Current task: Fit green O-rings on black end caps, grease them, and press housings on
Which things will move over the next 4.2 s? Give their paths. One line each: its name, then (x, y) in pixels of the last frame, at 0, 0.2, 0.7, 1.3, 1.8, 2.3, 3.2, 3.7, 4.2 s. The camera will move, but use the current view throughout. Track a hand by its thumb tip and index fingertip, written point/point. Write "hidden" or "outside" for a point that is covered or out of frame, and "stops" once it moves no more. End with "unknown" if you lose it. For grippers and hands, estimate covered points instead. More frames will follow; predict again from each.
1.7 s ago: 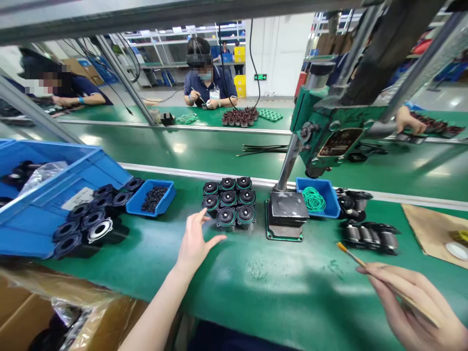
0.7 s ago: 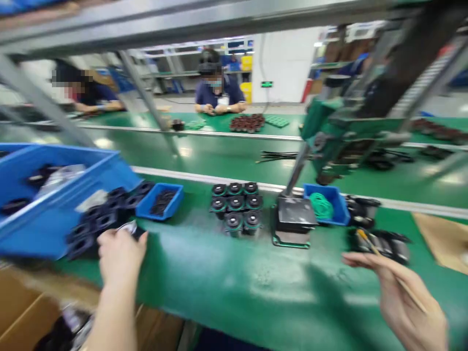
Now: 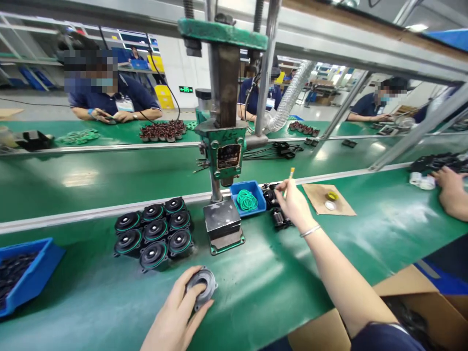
small wooden-handled brush: (289, 182) (296, 186) (312, 193) (283, 250) (330, 208) (323, 220) stops
rotor with black end cap: hidden (298, 208) (297, 211) (269, 268) (257, 282) (254, 287) hidden hidden (246, 253)
left hand: (204, 298)/(206, 289) (204, 289)/(204, 272) (203, 308)/(199, 291) (267, 266)/(272, 266) (256, 278)/(260, 283) (258, 296)/(246, 287) (111, 259)/(114, 248) unknown
right hand: (278, 194)/(280, 192) (297, 209)/(300, 204) (296, 209)/(299, 205) (267, 282)/(278, 271) (319, 215)/(324, 218) (272, 290)/(263, 275) unknown

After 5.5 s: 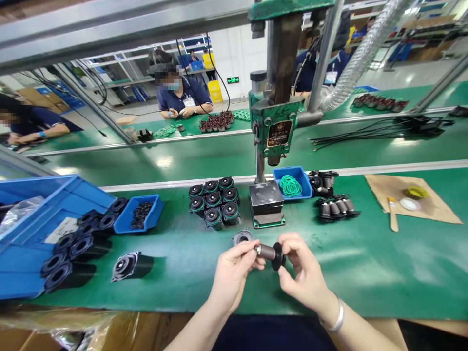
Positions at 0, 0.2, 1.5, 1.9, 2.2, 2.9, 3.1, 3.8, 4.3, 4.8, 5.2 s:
black flanged housing: (244, 239) (244, 239) (246, 252) (241, 265) (250, 261) hidden hidden (269, 255) stops
rotor with black end cap: (272, 254) (271, 258) (285, 249) (270, 265) (271, 261) hidden hidden (270, 253) stops
green O-ring: hidden hidden hidden hidden hidden hidden hidden hidden hidden (270, 223) (271, 256)
left hand: (257, 252)/(259, 245) (255, 251)/(257, 248) (251, 269)/(245, 242) (246, 264)/(247, 254) (260, 261)/(254, 254) (281, 263)/(270, 236) (281, 256)/(272, 237) (278, 266)/(268, 241) (277, 265)/(267, 240) (264, 259)/(256, 232) (260, 252)/(263, 255)
right hand: (282, 267)/(283, 258) (282, 270)/(280, 263) (289, 254)/(292, 247) (276, 271)/(278, 261) (273, 271)/(270, 261) (235, 277)/(228, 245) (233, 285)/(220, 255) (296, 187)/(299, 185) (288, 186)/(291, 180) (288, 217)/(290, 218) (279, 267)/(279, 254)

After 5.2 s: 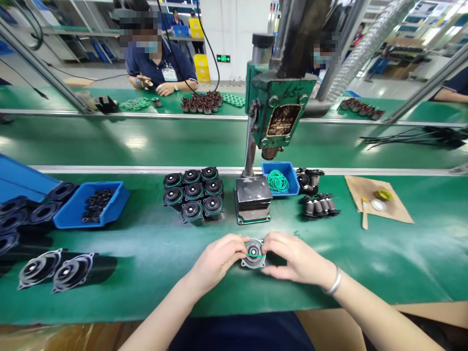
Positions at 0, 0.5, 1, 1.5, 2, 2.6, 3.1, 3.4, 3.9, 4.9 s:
black flanged housing: (253, 253) (252, 257) (259, 257) (261, 252) (277, 236) stops
black flanged housing: (82, 270) (82, 270) (82, 270) (175, 266) (242, 261) (239, 258) (239, 258) (240, 259) (251, 244) (249, 243)
black flanged housing: (42, 268) (42, 268) (42, 268) (42, 268) (42, 268) (42, 268) (42, 268) (42, 268) (42, 268) (188, 258)
rotor with black end cap: (254, 251) (253, 254) (260, 254) (261, 249) (279, 234) stops
green O-ring: (254, 255) (253, 256) (259, 257) (261, 251) (279, 236) stops
green O-ring: hidden hidden hidden hidden hidden (278, 195) (240, 260) (241, 267) (253, 244) (255, 243)
left hand: (244, 253)/(248, 256) (247, 279)/(253, 258) (154, 264)/(128, 242) (179, 268)/(184, 252) (248, 274)/(254, 248) (237, 276)/(240, 233) (230, 260)/(234, 260) (227, 264)/(234, 267) (250, 260)/(251, 243) (199, 266)/(183, 235)
right hand: (264, 269)/(264, 255) (268, 278)/(257, 273) (279, 262)/(280, 242) (259, 261)/(254, 240) (276, 177)/(279, 179) (282, 200)/(284, 203) (251, 268)/(252, 258) (250, 274)/(248, 265) (281, 205)/(278, 201) unknown

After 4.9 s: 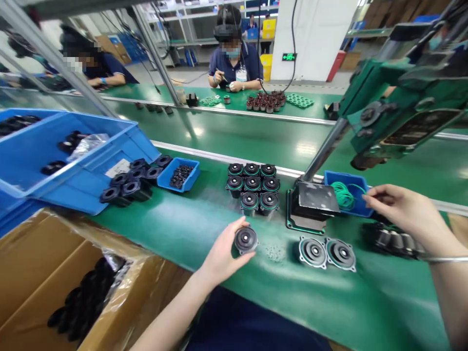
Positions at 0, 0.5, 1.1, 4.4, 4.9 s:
black flanged housing: (245, 240) (280, 250) (278, 258) hidden (277, 240)
green O-ring: hidden (300, 243) (280, 257) hidden (282, 240)
left hand: (249, 250)/(243, 218) (283, 267)/(279, 229) (275, 278)/(276, 259) unknown

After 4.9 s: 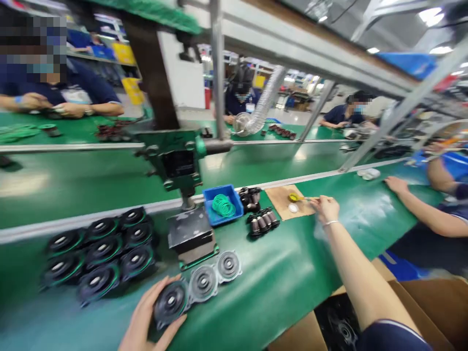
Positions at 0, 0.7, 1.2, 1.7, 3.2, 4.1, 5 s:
small wooden-handled brush: (310, 199) (129, 291) (126, 293) (111, 350) (181, 303) (154, 295) (171, 324)
black flanged housing: (203, 283) (203, 283) (203, 283) (203, 283) (203, 283) (181, 319) (186, 320)
black flanged housing: (172, 301) (175, 303) (174, 303) (176, 305) (53, 309) (58, 305) (58, 305)
green O-ring: (203, 283) (203, 283) (203, 283) (203, 283) (203, 283) (182, 317) (188, 318)
green O-ring: (172, 301) (177, 301) (177, 301) (179, 302) (51, 306) (54, 304) (54, 304)
left hand: (179, 310)/(171, 279) (184, 325)/(161, 275) (184, 324)/(160, 274) (188, 323)/(156, 280) (65, 322)/(35, 291) (188, 349)/(178, 282) (200, 334)/(173, 287)
right hand: (325, 187)/(322, 187) (166, 273)/(171, 266) (165, 279)/(164, 276) (169, 316)/(170, 310) (224, 289)/(217, 296) (184, 286)/(187, 280) (202, 317)/(198, 317)

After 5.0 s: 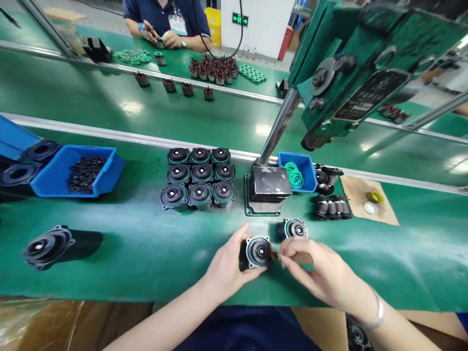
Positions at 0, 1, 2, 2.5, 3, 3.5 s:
small wooden-handled brush: (287, 257) (274, 276) (328, 238) (355, 218) (288, 224) (277, 221)
black flanged housing: (293, 231) (293, 231) (293, 231) (293, 231) (262, 248) (262, 248)
black flanged housing: (256, 253) (257, 253) (150, 163) (163, 160) stops
rotor with black end cap: (297, 230) (297, 230) (297, 230) (297, 230) (265, 247) (266, 248)
green O-ring: (296, 231) (296, 231) (296, 231) (296, 231) (265, 249) (265, 249)
green O-ring: (259, 253) (260, 253) (149, 161) (162, 157) stops
left hand: (260, 267)/(248, 224) (264, 269)/(250, 226) (150, 175)/(150, 150) (297, 259)/(297, 212) (265, 270)/(260, 221) (266, 270)/(261, 221)
right hand: (286, 261)/(285, 260) (289, 313)/(280, 315) unknown

